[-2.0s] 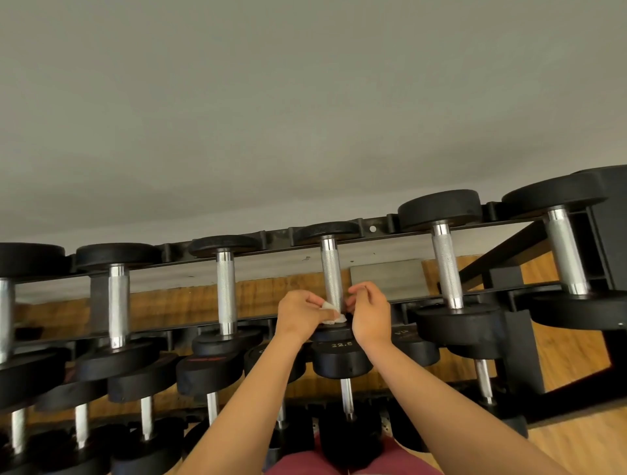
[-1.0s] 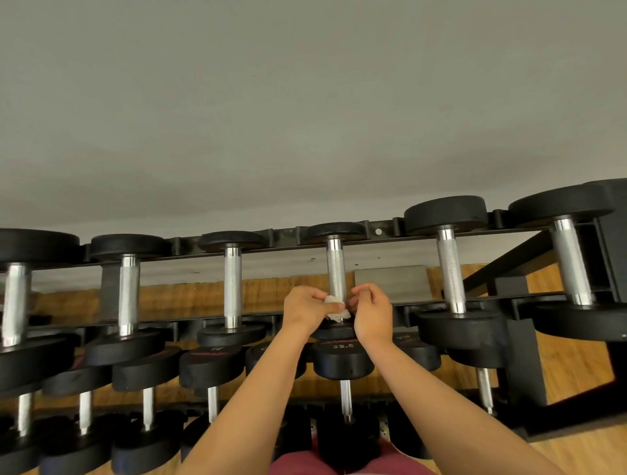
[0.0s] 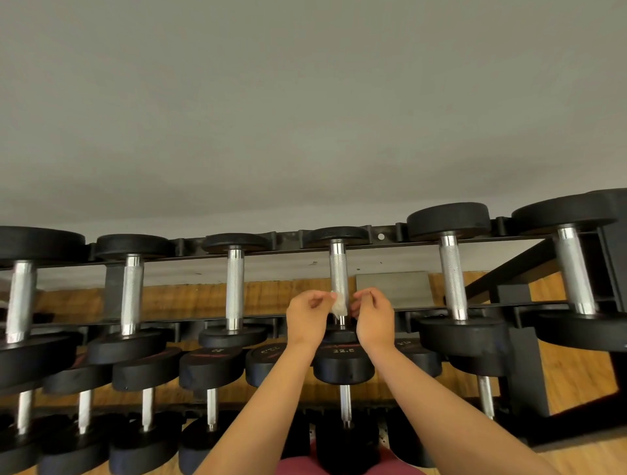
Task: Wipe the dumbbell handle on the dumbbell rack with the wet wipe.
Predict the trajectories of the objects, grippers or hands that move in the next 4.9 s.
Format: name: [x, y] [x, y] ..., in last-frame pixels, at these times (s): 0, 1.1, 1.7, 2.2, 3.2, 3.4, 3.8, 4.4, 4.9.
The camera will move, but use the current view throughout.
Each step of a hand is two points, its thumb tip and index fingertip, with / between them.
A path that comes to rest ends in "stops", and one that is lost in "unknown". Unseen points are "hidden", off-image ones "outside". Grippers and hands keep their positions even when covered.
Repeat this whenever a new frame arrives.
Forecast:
white wet wipe: [338, 307] [338, 300] [337, 301] [338, 287] [341, 286] [341, 284] [337, 284] [340, 273] [338, 264]
left hand: [333, 296]/[334, 295] [342, 290]/[328, 285] [342, 311]/[345, 289] [343, 290]/[329, 286] [342, 285]/[332, 280] [346, 286]/[341, 283] [335, 280]/[336, 281] [339, 266]/[334, 268] [336, 261]/[327, 257]

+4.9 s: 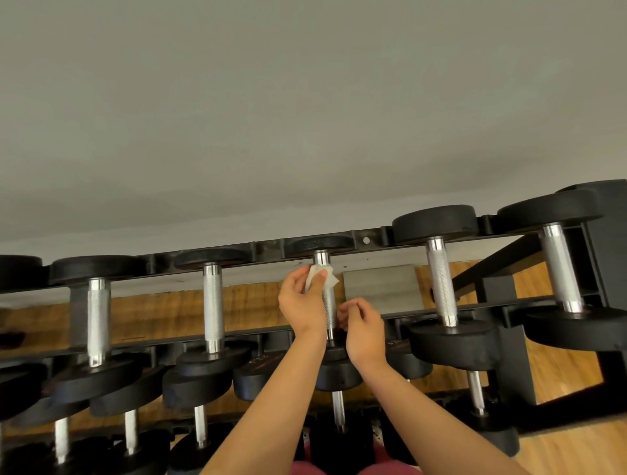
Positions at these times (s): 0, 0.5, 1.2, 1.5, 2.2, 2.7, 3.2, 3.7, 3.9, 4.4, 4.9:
white wet wipe: [322, 275] [323, 263] [311, 263] [318, 270] [316, 302] [325, 326] [345, 351] [481, 349] [481, 347] [487, 339] [510, 345]
left hand: [321, 272]/[310, 268] [325, 258]/[309, 258] [315, 259]/[312, 262] [316, 265]/[314, 267] [322, 302]/[319, 300] [332, 332]/[319, 332] [358, 350]/[365, 354] [437, 344]/[438, 313] [455, 335]/[458, 325] stops
right hand: [351, 306]/[338, 313] [352, 307]/[339, 314] [351, 306]/[338, 312] [351, 306]/[338, 312] [352, 306]/[340, 310] [356, 306]/[348, 309] [352, 345]/[351, 335] [481, 355]/[484, 340] [486, 356]/[486, 341] [483, 357]/[482, 339] [507, 350]/[507, 343]

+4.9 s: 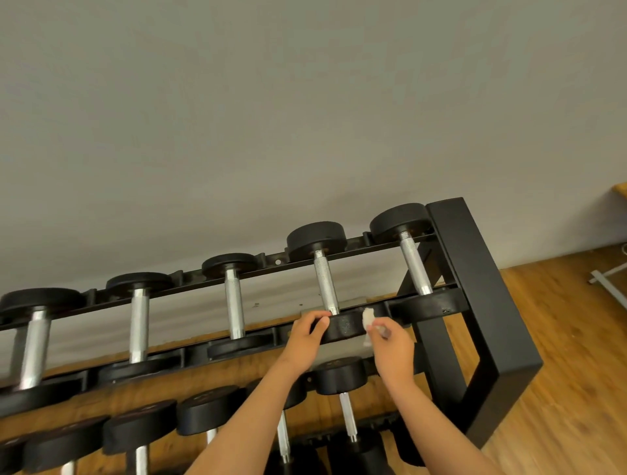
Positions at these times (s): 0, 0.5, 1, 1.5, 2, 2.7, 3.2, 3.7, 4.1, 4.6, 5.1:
white wet wipe: [369, 321] [343, 320] [317, 325] [347, 242] [294, 248] [298, 228] [318, 226] [341, 222] [327, 225] [338, 258] [326, 259]
left hand: [326, 318]/[333, 313] [324, 318]/[333, 314] [308, 316]/[324, 316] [328, 292]/[319, 286] [322, 296]/[323, 298] stops
right hand: [369, 326]/[367, 320] [346, 342]/[345, 316] [336, 353]/[321, 326] [353, 253]/[353, 240] [317, 259]/[301, 241] [300, 224]/[315, 230] [344, 237]/[337, 226] [328, 234]/[331, 218] [322, 256]/[309, 241] [340, 261]/[339, 249] [329, 258]/[323, 253]

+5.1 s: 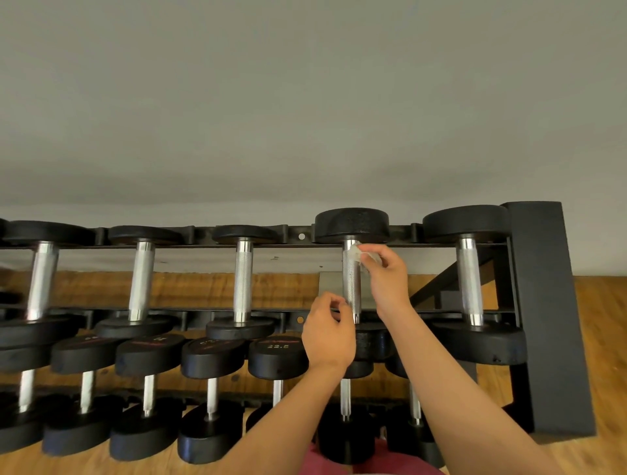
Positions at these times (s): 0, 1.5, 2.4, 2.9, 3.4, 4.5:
white wet wipe: [359, 255] [365, 248] [373, 253] [372, 252] [356, 265] [357, 256]
right hand: [363, 254]/[356, 247] [354, 250]/[358, 246] [368, 253]/[364, 251] [362, 255]/[381, 251] [353, 259]/[348, 256] [345, 252]/[360, 244]

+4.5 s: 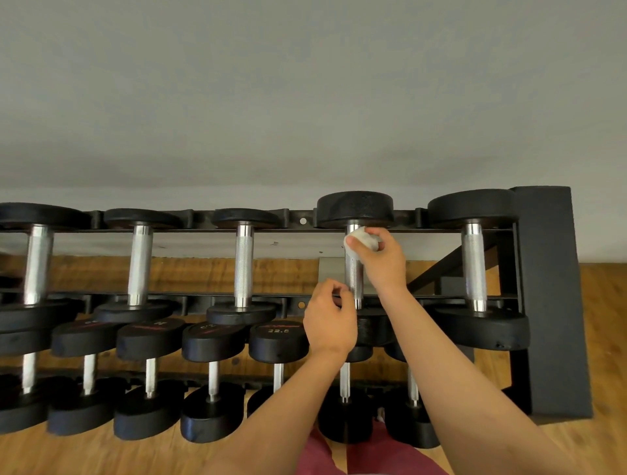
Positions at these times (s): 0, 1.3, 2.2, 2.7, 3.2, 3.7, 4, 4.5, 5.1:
white wet wipe: [361, 241] [365, 247] [364, 254] [363, 257] [366, 267] [365, 277] [364, 282] [363, 288] [363, 293]
right hand: [348, 237]/[363, 229] [360, 245]/[356, 245] [361, 255]/[359, 259] [362, 254]/[362, 260] [363, 265]/[366, 270] [360, 274]/[364, 280] [358, 280]/[361, 281] [358, 289]/[363, 293] [359, 295]/[362, 295]

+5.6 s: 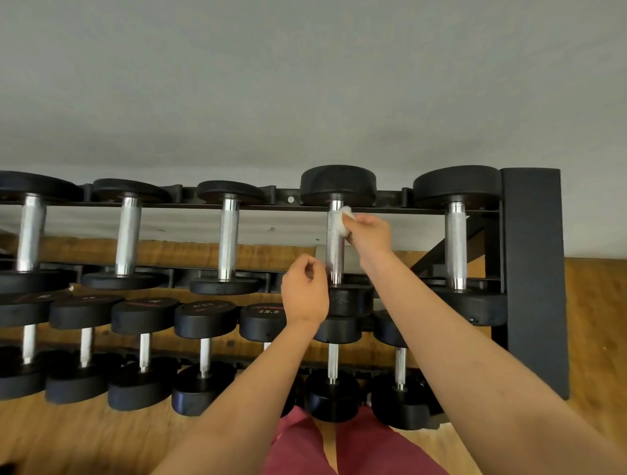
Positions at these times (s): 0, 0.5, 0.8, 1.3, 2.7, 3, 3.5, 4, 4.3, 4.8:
white wet wipe: [343, 221] [345, 248] [327, 263] [315, 260] [319, 277] [331, 277] [324, 275] [328, 275] [319, 274] [328, 270]
left hand: [316, 263]/[324, 270] [318, 263]/[324, 259] [316, 262]/[316, 232] [312, 261]/[314, 257] [323, 276]/[327, 264] [337, 275]/[330, 269] [335, 272]/[328, 264] [340, 271]/[332, 270] [330, 270]/[325, 270] [340, 266]/[333, 263]
right hand: [341, 218]/[344, 217] [348, 247]/[344, 241] [329, 253]/[316, 249] [324, 238]/[307, 239] [360, 261]/[345, 272] stops

